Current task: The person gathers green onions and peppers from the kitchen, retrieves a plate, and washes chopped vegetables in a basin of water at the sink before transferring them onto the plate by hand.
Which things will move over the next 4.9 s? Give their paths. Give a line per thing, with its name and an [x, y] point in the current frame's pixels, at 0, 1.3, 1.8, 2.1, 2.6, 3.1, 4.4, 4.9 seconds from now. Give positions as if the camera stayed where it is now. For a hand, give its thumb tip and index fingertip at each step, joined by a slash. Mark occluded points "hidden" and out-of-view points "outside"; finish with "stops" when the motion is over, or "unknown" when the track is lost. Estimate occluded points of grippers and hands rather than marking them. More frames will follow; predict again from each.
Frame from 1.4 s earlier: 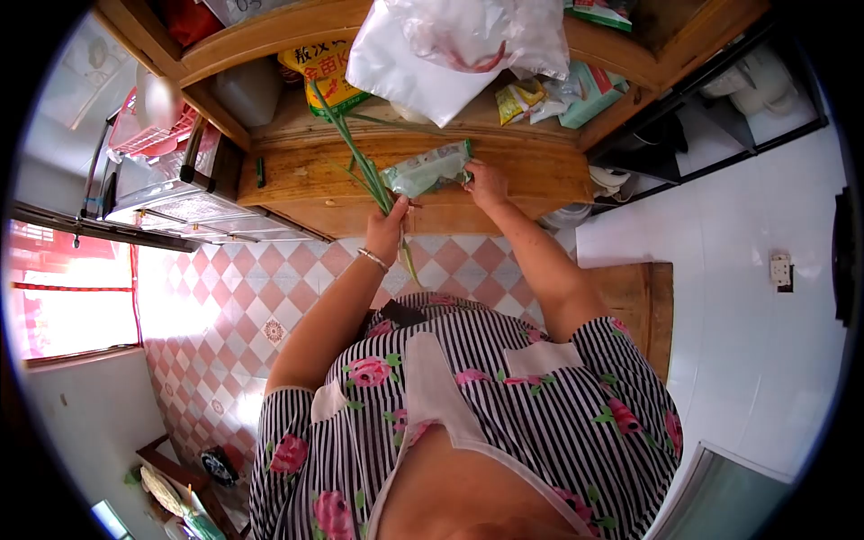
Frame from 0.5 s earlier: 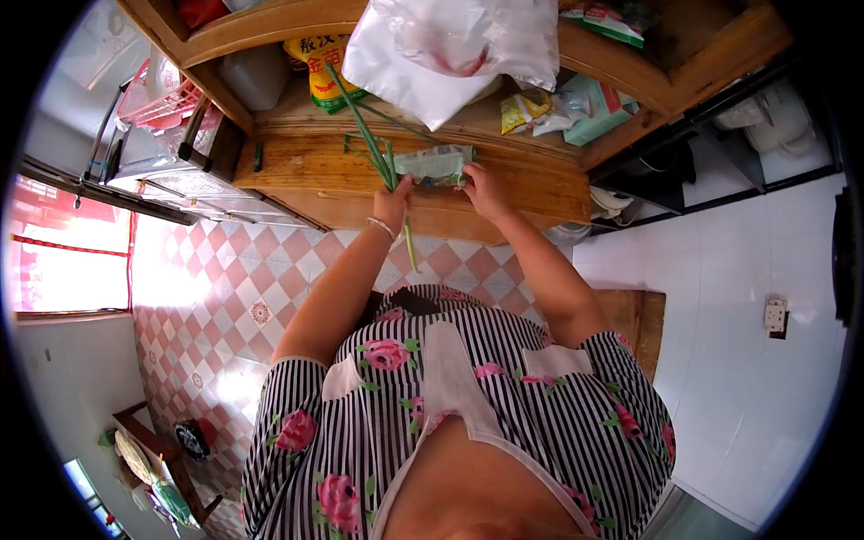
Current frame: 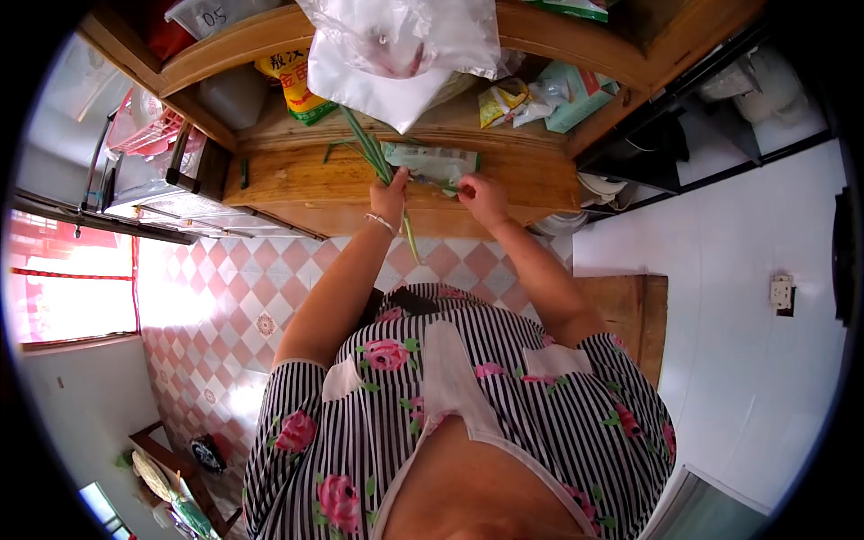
long green onions: [382, 167] [378, 158] [373, 155] [372, 155] [372, 157] [369, 155] [171, 460] [173, 504]
yellow sausage sticks: hidden hidden hidden hidden hidden [486, 168] [176, 444] [164, 486]
small dried red chilies: hidden hidden hidden hidden hidden hidden [176, 452] [170, 496]
left hand: [404, 166]/[405, 180] [399, 156]/[398, 169] [394, 155]/[393, 166] [393, 157]/[394, 166] [394, 159]/[394, 165] [391, 157]/[392, 164] [174, 455]/[175, 450] [170, 498]/[170, 495]
right hand: [461, 193]/[461, 186] [457, 176]/[458, 175] [446, 177]/[442, 168] [453, 181]/[450, 173] [446, 181]/[447, 171] [521, 164]/[521, 158] [164, 448]/[169, 448] [166, 496]/[169, 494]

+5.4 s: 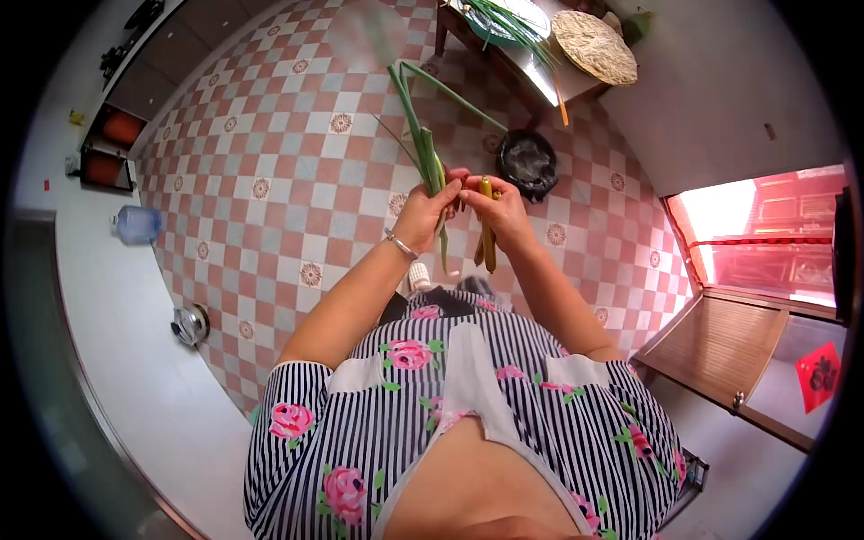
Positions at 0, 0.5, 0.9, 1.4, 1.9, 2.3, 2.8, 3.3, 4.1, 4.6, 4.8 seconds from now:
long green onions: [428, 159] [458, 56] outside outside outside outside outside outside outside outside outside
yellow sausage sticks: [486, 229] [500, 98] outside outside outside outside outside outside stops
small dried red chilies: [458, 197] hidden hidden hidden hidden hidden hidden outside stops
left hand: [457, 183]/[465, 176] [486, 63]/[489, 68] outside outside outside outside outside outside outside outside outside
right hand: [464, 193]/[463, 186] [492, 63]/[485, 61] outside outside outside outside outside outside outside outside outside

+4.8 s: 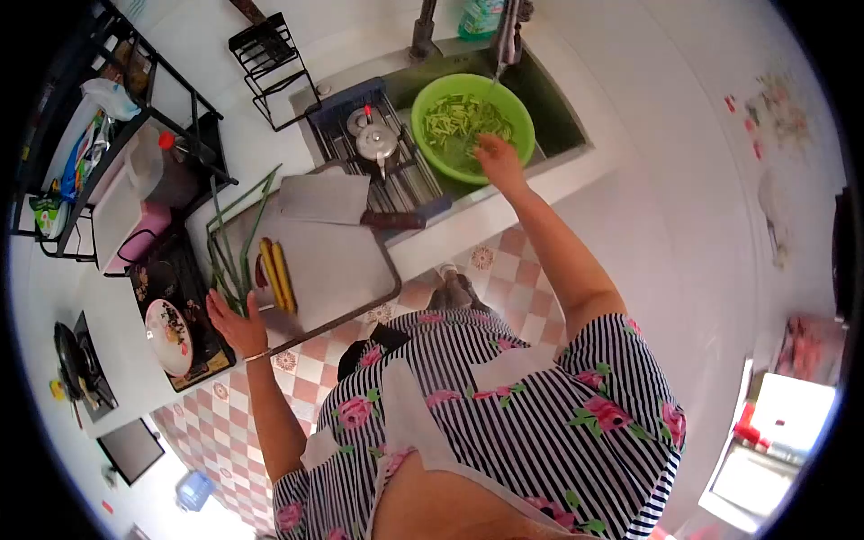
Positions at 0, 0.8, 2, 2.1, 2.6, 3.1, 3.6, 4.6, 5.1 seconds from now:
chopped green vegetables: [466, 124] [455, 128] [459, 137] [461, 140] [458, 150] [459, 136] [459, 148] [463, 131] [472, 150]
left hand: [250, 292]/[212, 287] [318, 305]/[281, 313] [466, 205]/[462, 185] [469, 187]/[465, 167] [451, 166]/[436, 140] [469, 150]/[448, 138] [450, 130]/[433, 124] [468, 153]/[450, 135] [471, 146]/[451, 140]
right hand: [477, 151]/[480, 139] [475, 141]/[491, 118] [442, 152]/[437, 139] [450, 138]/[450, 121] [480, 148]/[472, 120] [461, 129]/[461, 126] [460, 124]/[456, 111] [469, 150]/[459, 129] [476, 135]/[466, 124]

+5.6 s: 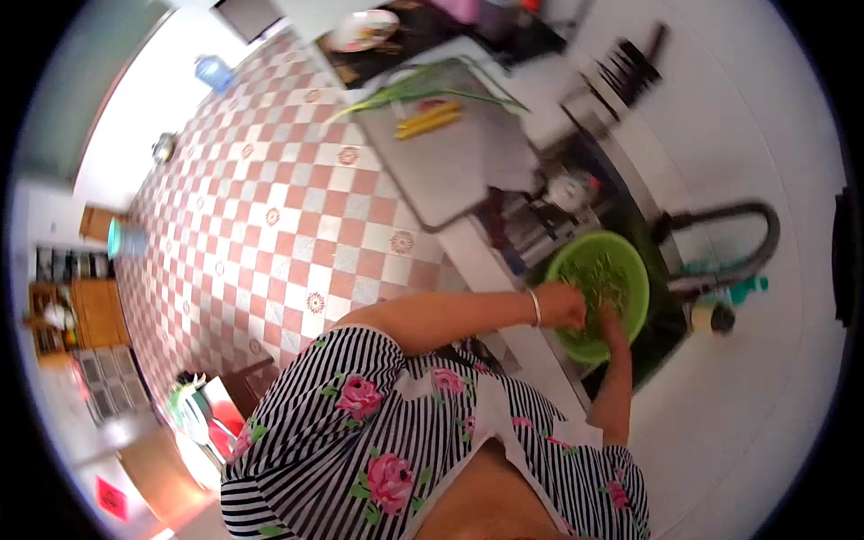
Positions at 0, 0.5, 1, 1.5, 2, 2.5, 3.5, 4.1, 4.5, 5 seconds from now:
left hand: [575, 330]/[576, 325] [246, 288]/[246, 283] [189, 327]/[186, 323] [200, 349]/[208, 353] [147, 337]/[153, 338] [132, 347]/[136, 349] [102, 423]/[101, 432] [102, 469]/[100, 475] [102, 471]/[100, 477] [124, 424]/[127, 433]
right hand: [593, 319]/[607, 300] [426, 261]/[439, 266] [248, 173]/[249, 156] [113, 243]/[114, 242] [156, 228]/[159, 228] [115, 282]/[116, 281] [107, 327]/[109, 327] [113, 344]/[115, 343] [111, 349]/[113, 348] [113, 321]/[114, 319]

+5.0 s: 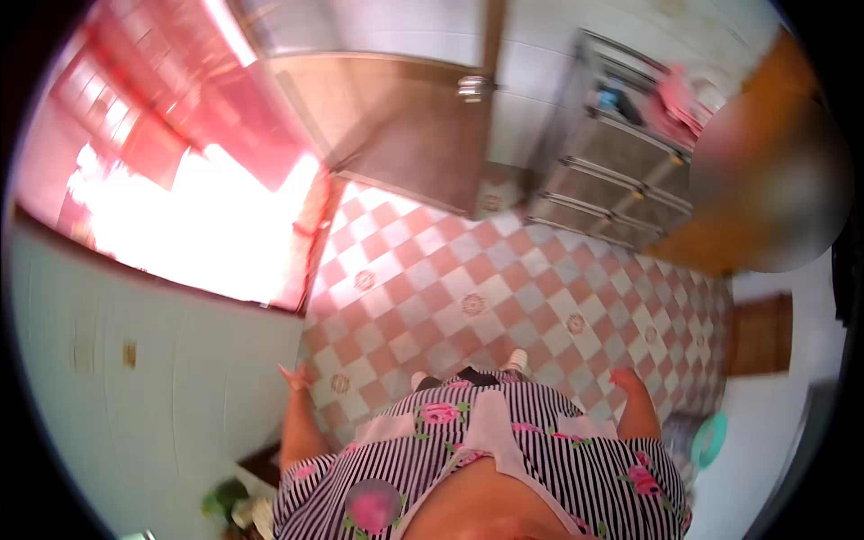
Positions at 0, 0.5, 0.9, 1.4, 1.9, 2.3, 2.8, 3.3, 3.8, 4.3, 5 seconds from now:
white plate with red print: hidden [716, 105] [716, 105] [716, 101] [719, 98] [710, 93] [709, 39] [464, 527] outside outside outside
left hand: [300, 360]/[280, 354] [492, 296]/[482, 285] [541, 220]/[527, 219] [568, 226]/[551, 227] [637, 318]/[621, 322] [643, 392]/[629, 400] [624, 466]/[616, 470] outside outside unknown
right hand: [609, 372]/[610, 380] [677, 279]/[678, 283] [745, 140]/[750, 133] [739, 91]/[742, 83] [742, 89]/[747, 85] [735, 89]/[733, 87] [702, 119]/[691, 109] outside outside unknown

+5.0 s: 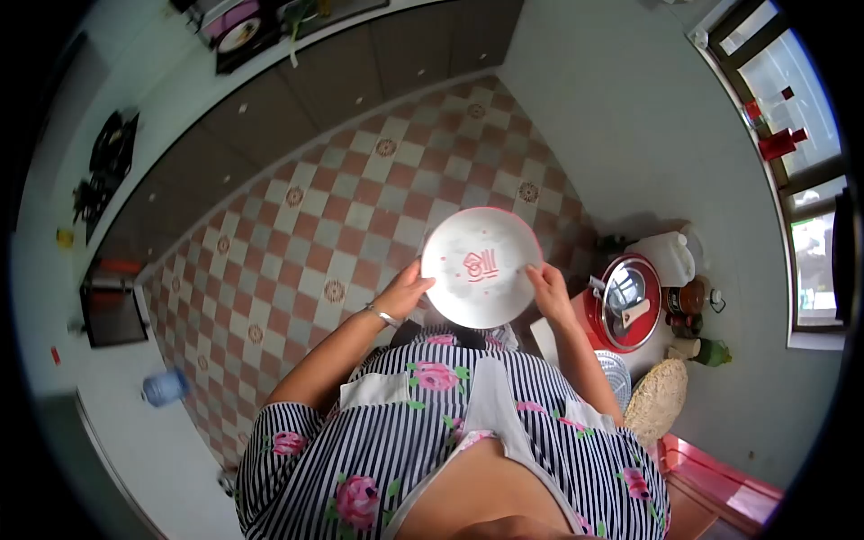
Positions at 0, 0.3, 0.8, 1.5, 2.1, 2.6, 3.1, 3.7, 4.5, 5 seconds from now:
white plate with red print: [482, 267] [519, 162] [460, 27] [433, 16] outside outside outside outside [443, 16] [437, 11]
chopped green vegetables: hidden hidden outside outside [446, 2] outside [443, 17] [450, 6] [448, 10] [459, 6]
left hand: [436, 278]/[439, 261] [478, 143]/[479, 139] [438, 20]/[439, 21] [425, 6]/[422, 9] outside [442, 5]/[430, 1] [446, 19]/[435, 24] outside [438, 7]/[436, 12] [436, 9]/[432, 12]
right hand: [529, 269]/[525, 277] [555, 151]/[546, 157] [486, 9]/[487, 9] outside [448, 7]/[442, 2] outside [443, 16]/[443, 18] [448, 17]/[441, 11] stops

